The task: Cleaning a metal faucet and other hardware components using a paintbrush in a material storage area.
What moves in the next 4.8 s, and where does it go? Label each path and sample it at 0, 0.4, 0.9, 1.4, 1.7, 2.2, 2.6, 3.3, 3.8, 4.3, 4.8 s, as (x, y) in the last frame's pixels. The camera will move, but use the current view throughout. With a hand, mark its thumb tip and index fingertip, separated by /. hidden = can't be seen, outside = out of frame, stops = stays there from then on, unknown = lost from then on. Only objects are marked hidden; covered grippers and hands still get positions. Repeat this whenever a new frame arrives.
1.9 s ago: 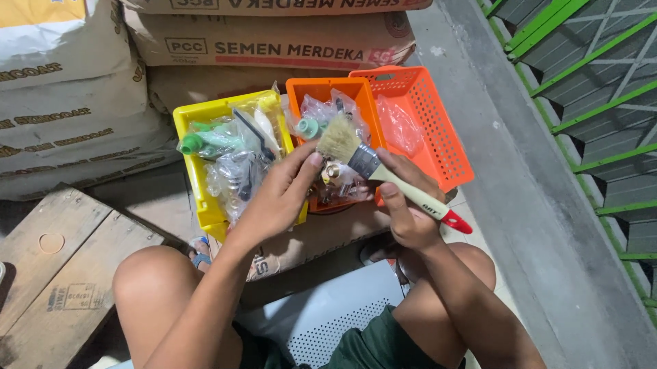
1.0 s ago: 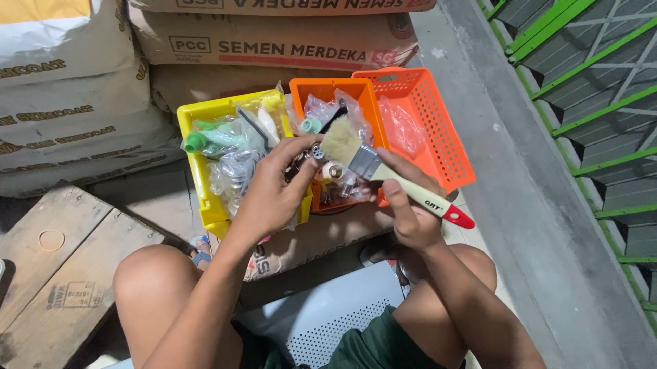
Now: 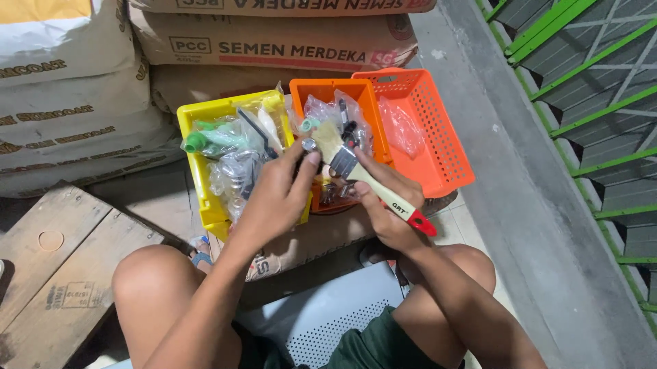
cream paintbrush with red tip: (368, 180) (373, 183) (373, 183) (405, 171) (379, 197) (399, 191) (398, 170) (319, 197) (324, 182) (320, 188) (340, 171)
metal faucet with black lever handle: (313, 154) (296, 140) (300, 144) (289, 156) (303, 170) (328, 197) (311, 161) (309, 167) (306, 177) (298, 179) (307, 174)
left hand: (314, 157)/(314, 131) (297, 142)/(307, 125) (292, 137)/(312, 127) (274, 130)/(300, 148) (294, 135)/(312, 146) (322, 166)/(331, 173) (309, 150)/(326, 158) (299, 142)/(325, 152) (293, 135)/(328, 148) (284, 137)/(319, 151) (294, 120)/(320, 142)
right hand: (359, 183)/(360, 151) (368, 187)/(364, 155) (369, 188)/(367, 157) (407, 183)/(417, 150) (381, 201)/(365, 164) (371, 182)/(356, 161) (362, 178)/(370, 174) (332, 221)/(325, 206) (335, 213)/(328, 185) (338, 215)/(330, 200) (356, 196)/(349, 167)

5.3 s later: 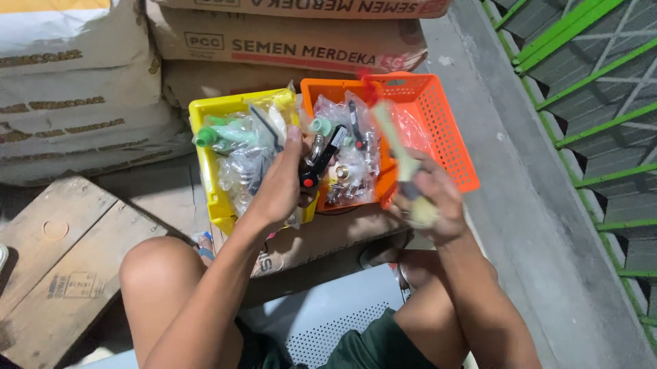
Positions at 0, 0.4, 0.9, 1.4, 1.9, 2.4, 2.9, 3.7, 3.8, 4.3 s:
cream paintbrush with red tip: (400, 154) (359, 184) (341, 185) (434, 132) (422, 183) (411, 201) (397, 209) (391, 212) (394, 213) (391, 207)
metal faucet with black lever handle: (311, 169) (313, 181) (319, 181) (314, 142) (335, 166) (325, 161) (322, 155) (312, 141) (312, 141) (318, 142)
left hand: (289, 124)/(336, 161) (311, 141)/(334, 169) (313, 143)/(332, 174) (310, 138)/(329, 141) (341, 185)/(336, 165) (330, 165)/(333, 163) (314, 148)/(332, 159) (307, 145)/(318, 129) (303, 141)/(314, 126) (308, 140)/(317, 126)
right hand: (408, 179)/(391, 157) (394, 197)/(366, 177) (369, 202)/(347, 185) (426, 163)/(425, 148) (376, 178)/(399, 171) (373, 181)/(396, 177) (361, 192)/(361, 175) (351, 196)/(345, 184) stops

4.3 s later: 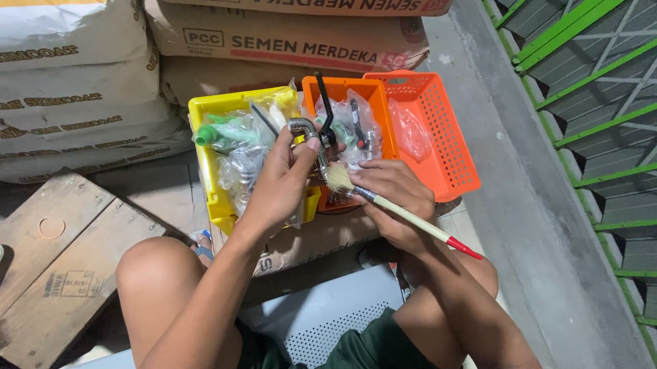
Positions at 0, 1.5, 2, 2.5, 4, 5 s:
cream paintbrush with red tip: (393, 208) (401, 200) (414, 186) (380, 182) (420, 194) (414, 187)
metal faucet with black lever handle: (319, 140) (322, 157) (333, 156) (328, 155) (338, 167) (354, 177)
left hand: (309, 139)/(319, 124) (327, 176)/(336, 137) (325, 169)/(345, 131) (315, 167)/(337, 128) (332, 180)/(343, 141) (366, 197)/(351, 159)
right hand: (352, 195)/(349, 180) (372, 192)/(372, 172) (385, 178)/(406, 169) (360, 194)/(365, 179) (397, 190)/(397, 169) (392, 185)/(381, 165)

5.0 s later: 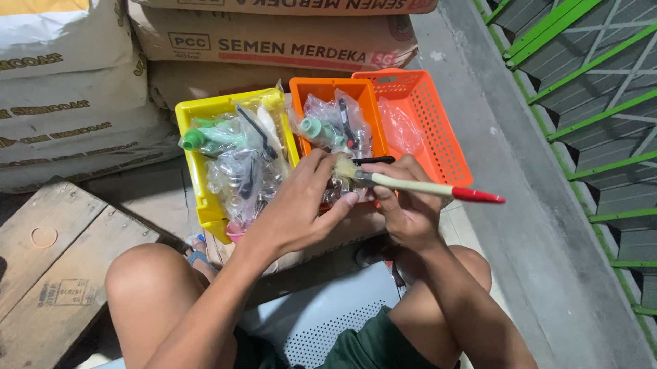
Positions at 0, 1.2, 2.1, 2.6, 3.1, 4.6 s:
cream paintbrush with red tip: (402, 184) (367, 189) (417, 253) (463, 336) outside outside
metal faucet with black lever handle: (343, 176) (338, 170) (322, 181) (322, 290) (322, 335) (330, 342)
left hand: (355, 196)/(340, 159) (319, 160)/(344, 150) (308, 195)/(327, 178) (323, 300)/(337, 254) (318, 346)/(338, 288) (329, 360)/(349, 320)
right hand: (380, 183)/(369, 163) (356, 185)/(350, 155) (413, 251)/(407, 225) (484, 349)/(452, 290) outside/(445, 344) outside

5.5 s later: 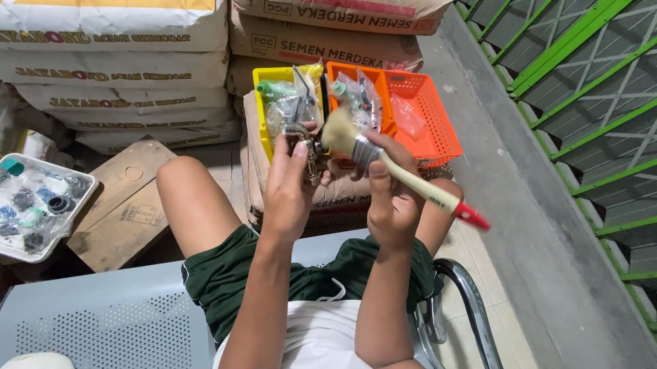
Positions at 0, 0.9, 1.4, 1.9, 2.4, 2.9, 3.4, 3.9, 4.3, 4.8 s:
cream paintbrush with red tip: (396, 170) (418, 176) (445, 177) (422, 184) (420, 182) (438, 183) (446, 184) (439, 180) (433, 176) (418, 180)
metal faucet with black lever handle: (311, 152) (328, 176) (342, 173) (334, 145) (334, 150) (340, 147) (344, 151) (335, 144) (325, 149) (325, 158)
left hand: (301, 146)/(316, 126) (331, 148)/(333, 185) (323, 143)/(353, 170) (340, 163)/(339, 122) (329, 165)/(339, 133) (344, 170)/(344, 133) (346, 170)/(343, 131) (320, 158)/(334, 143) (319, 154)/(334, 141) (317, 153)/(338, 152)
right hand: (381, 162)/(367, 140) (408, 165)/(392, 143) (440, 166)/(428, 142) (403, 184)/(407, 149) (402, 179)/(401, 149) (411, 173)/(407, 148) (437, 176)/(428, 148) (422, 172)/(420, 139) (423, 171)/(427, 133) (410, 173)/(405, 141)

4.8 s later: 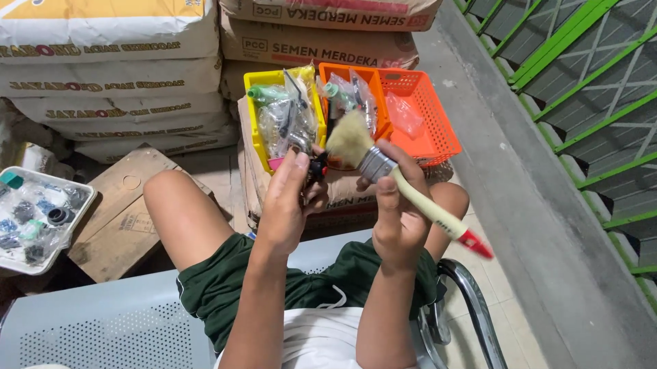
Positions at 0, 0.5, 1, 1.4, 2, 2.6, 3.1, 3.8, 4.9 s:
cream paintbrush with red tip: (403, 186) (408, 189) (409, 190) (422, 189) (399, 192) (424, 181) (395, 196) (401, 192) (348, 204)
metal faucet with black lever handle: (311, 164) (310, 173) (309, 168) (315, 170) (312, 181) (320, 174) (311, 169) (321, 178) (316, 171)
left hand: (302, 160)/(324, 157) (295, 159)/(326, 176) (296, 158)/(323, 164) (305, 158)/(329, 161) (298, 160)/(330, 140) (299, 160)/(335, 167) (305, 155)/(323, 168) (308, 169)/(319, 183) (296, 166)/(306, 159)
right hand: (395, 179)/(389, 145) (397, 185)/(387, 154) (401, 186)/(397, 150) (413, 187)/(409, 152) (384, 186)/(374, 154) (411, 176)/(407, 143) (378, 186)/(365, 161) (383, 174)/(362, 174) (372, 209)/(335, 242)

